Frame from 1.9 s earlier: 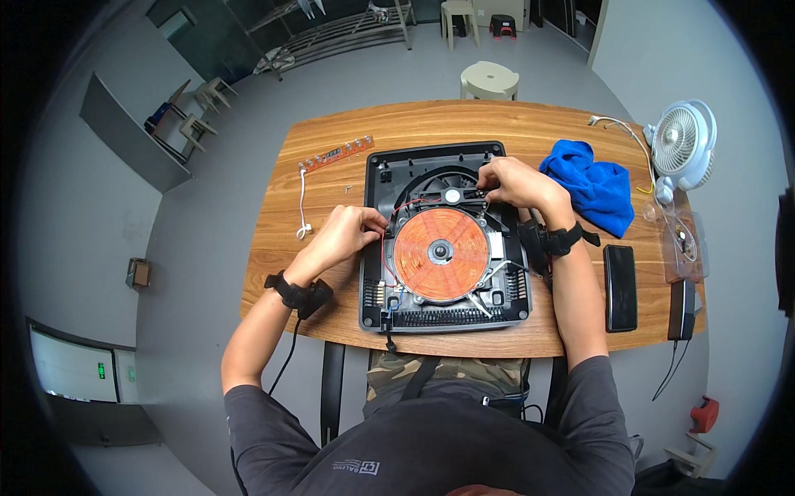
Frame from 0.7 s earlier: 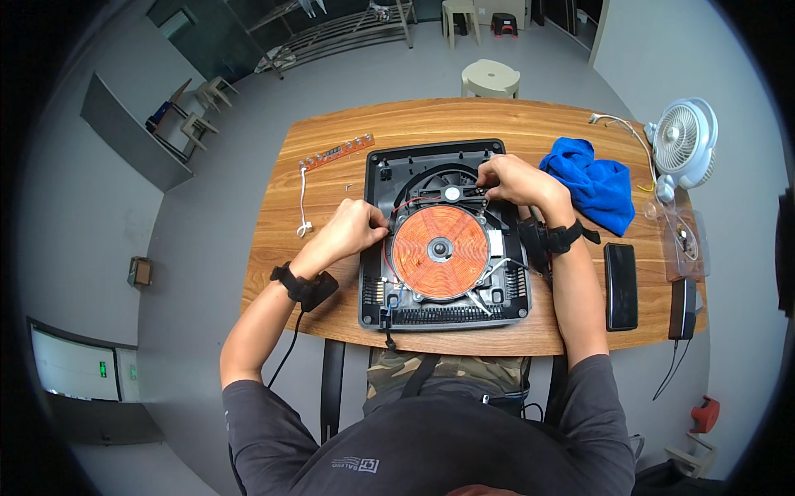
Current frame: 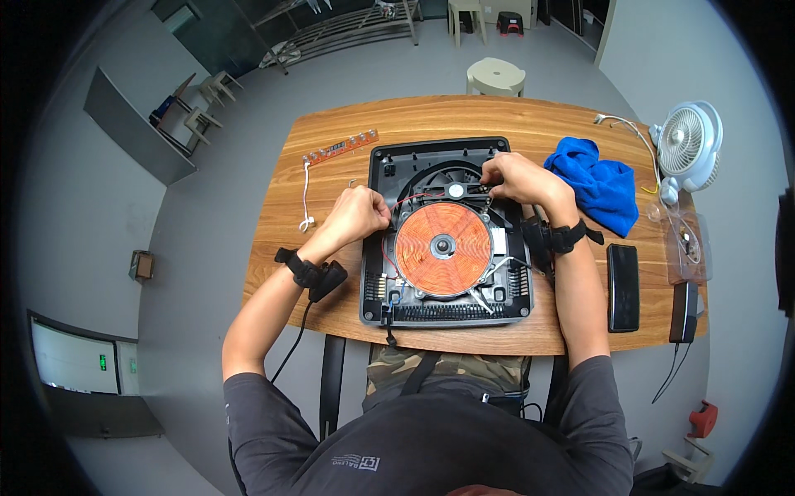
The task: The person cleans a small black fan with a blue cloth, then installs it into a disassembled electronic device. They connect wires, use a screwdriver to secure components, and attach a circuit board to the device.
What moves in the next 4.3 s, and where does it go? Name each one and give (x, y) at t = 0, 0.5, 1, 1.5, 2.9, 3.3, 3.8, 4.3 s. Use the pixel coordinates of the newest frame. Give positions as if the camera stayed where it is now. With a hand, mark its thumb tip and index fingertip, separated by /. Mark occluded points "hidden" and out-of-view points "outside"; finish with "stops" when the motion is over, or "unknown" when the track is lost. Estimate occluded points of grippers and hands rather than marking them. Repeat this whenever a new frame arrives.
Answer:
thin red and black fan wire: (393, 217) (396, 216) (397, 214) (388, 237) (391, 241) (391, 242) (395, 225) (396, 214)
left hand: (385, 219)/(382, 217) (386, 220)/(380, 216) (388, 220)/(384, 216) (380, 257)/(378, 248) (388, 261)/(390, 257) (388, 260)/(389, 238) (390, 260)/(397, 228) (393, 259)/(400, 221)

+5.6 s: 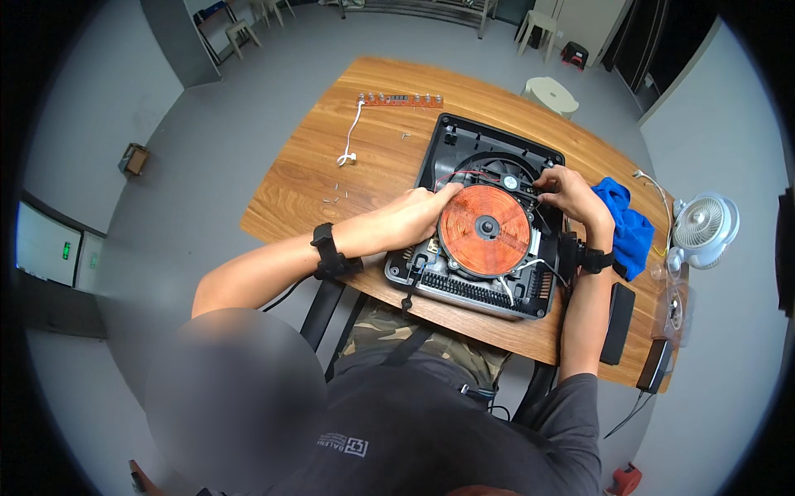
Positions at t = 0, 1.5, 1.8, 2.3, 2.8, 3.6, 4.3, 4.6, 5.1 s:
red-handled screwdriver: hidden (573, 274) (573, 274) (573, 274) (574, 268) (582, 218) (493, 193) (499, 180) (514, 157)
left hand: (434, 222)/(462, 185) (426, 182)/(440, 173) (418, 179)/(433, 172) (394, 167)/(403, 160) (345, 171)/(345, 169) (367, 144)/(368, 137) (440, 165)/(439, 159) (440, 164)/(441, 158) (455, 177)/(457, 169)
right hand: (541, 199)/(540, 186) (548, 204)/(541, 187) (547, 208)/(541, 193) (573, 215)/(578, 206) (568, 256)/(584, 248) (575, 220)/(583, 214) (494, 206)/(508, 192) (506, 187)/(518, 174) (518, 136)/(525, 145)

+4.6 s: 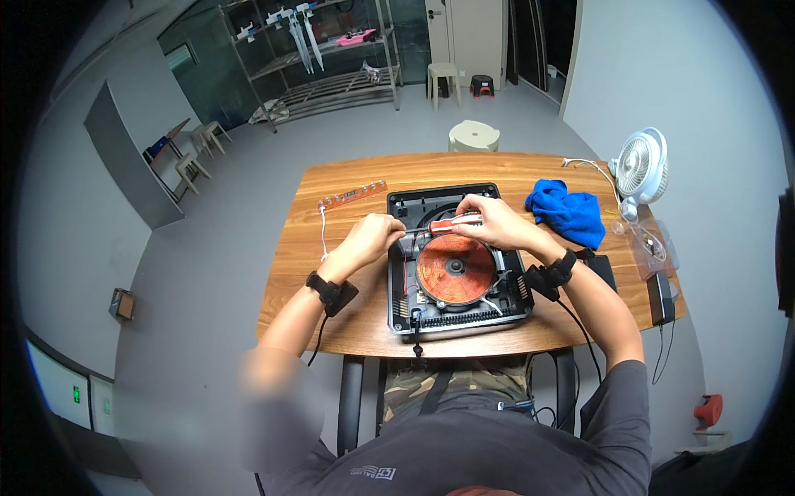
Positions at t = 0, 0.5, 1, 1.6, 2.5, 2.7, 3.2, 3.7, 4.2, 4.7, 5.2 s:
red-handled screwdriver: (445, 226) (446, 204) (457, 194) (463, 189) (463, 196) (463, 198) (464, 192) (468, 193) (478, 194) stops
left hand: (401, 234)/(400, 230) (417, 240)/(416, 234) (367, 223)/(367, 219) (373, 211)/(374, 209) (373, 248)/(375, 242) (376, 249)/(376, 244) (402, 226)/(405, 220) (430, 231)/(429, 228) (437, 232)/(441, 222) stops
right hand: (456, 229)/(462, 216) (447, 188)/(457, 191) (455, 181)/(463, 183) (460, 177)/(469, 178) (465, 180)/(473, 182) (465, 182)/(472, 184) (466, 175)/(473, 178) (467, 176)/(474, 180) (476, 176)/(481, 181) stops

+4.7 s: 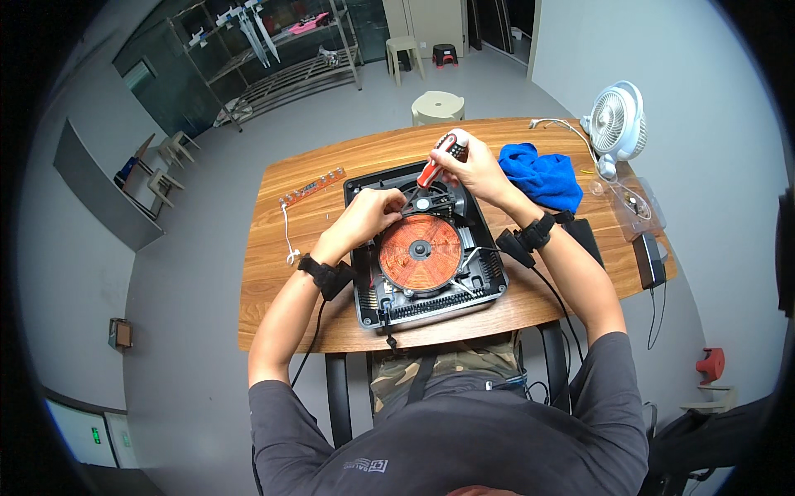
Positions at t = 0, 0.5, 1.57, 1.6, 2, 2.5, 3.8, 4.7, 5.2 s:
red-handled screwdriver: (429, 175) (429, 178) (446, 161) (445, 162) (451, 158) (457, 164) (451, 165) (457, 166) (463, 162)
small silver screw: (401, 213) (405, 214) (417, 201) (417, 201) (432, 196) (450, 206) (448, 206) hidden hidden
left hand: (399, 215)/(401, 204) (403, 217)/(405, 204) (415, 209)/(418, 181) (416, 210)/(419, 181) (405, 210)/(409, 196) (407, 211)/(412, 200) stops
right hand: (432, 152)/(439, 157) (431, 158)/(439, 161) (448, 143)/(455, 136) (447, 143)/(455, 136) (447, 144)/(458, 133) (448, 156)/(459, 146) (441, 144)/(454, 137) (446, 142)/(473, 134) (458, 134)/(472, 134)

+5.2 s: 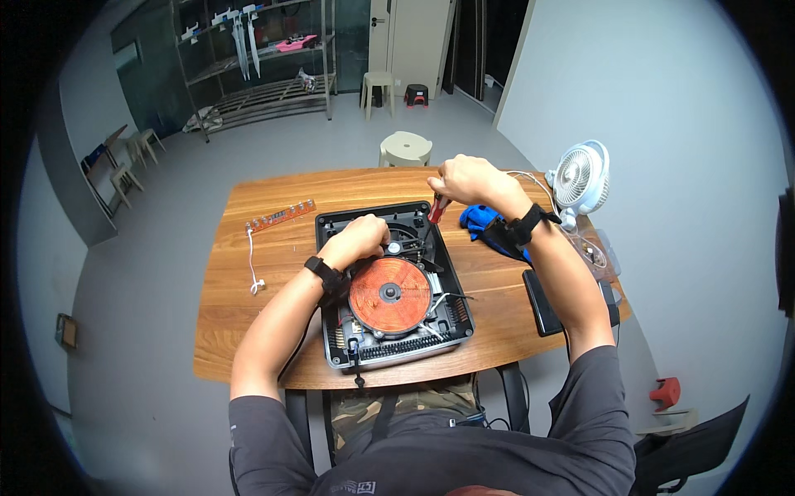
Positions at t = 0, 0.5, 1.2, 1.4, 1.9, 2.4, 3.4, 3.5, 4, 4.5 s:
right hand: (437, 183)/(449, 183) (431, 184)/(444, 185) (431, 187)/(447, 197) (432, 188)/(438, 182) (428, 195)/(437, 185) (436, 204)/(443, 207) (432, 197)/(439, 201) (439, 198)/(443, 208) (432, 195)/(440, 212) (429, 194)/(441, 213)

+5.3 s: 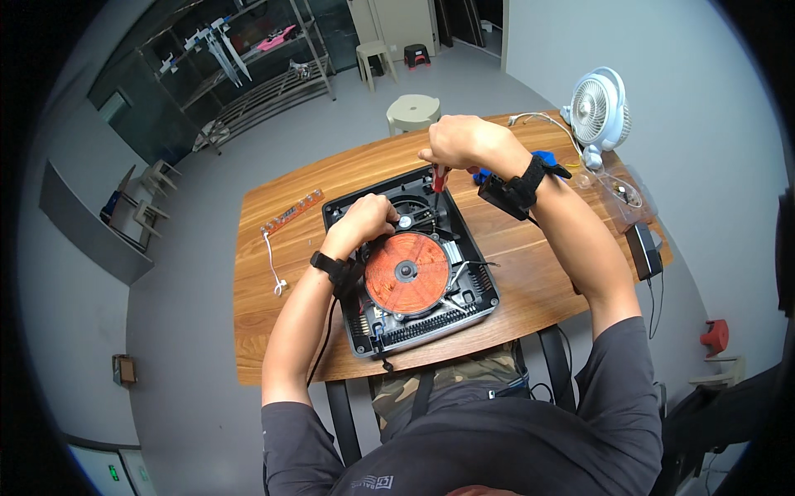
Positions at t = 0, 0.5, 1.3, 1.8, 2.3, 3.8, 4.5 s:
left hand: (390, 230)/(394, 218) (389, 230)/(394, 217) (389, 230)/(394, 220) (389, 230)/(394, 219) (390, 230)/(394, 219) (389, 230)/(394, 218) (354, 219)/(359, 207)
right hand: (420, 155)/(453, 167) (422, 158)/(434, 155) (418, 161)/(430, 151) (416, 167)/(422, 152) (423, 170)/(430, 154) (422, 176)/(434, 162) (426, 171)/(437, 164)

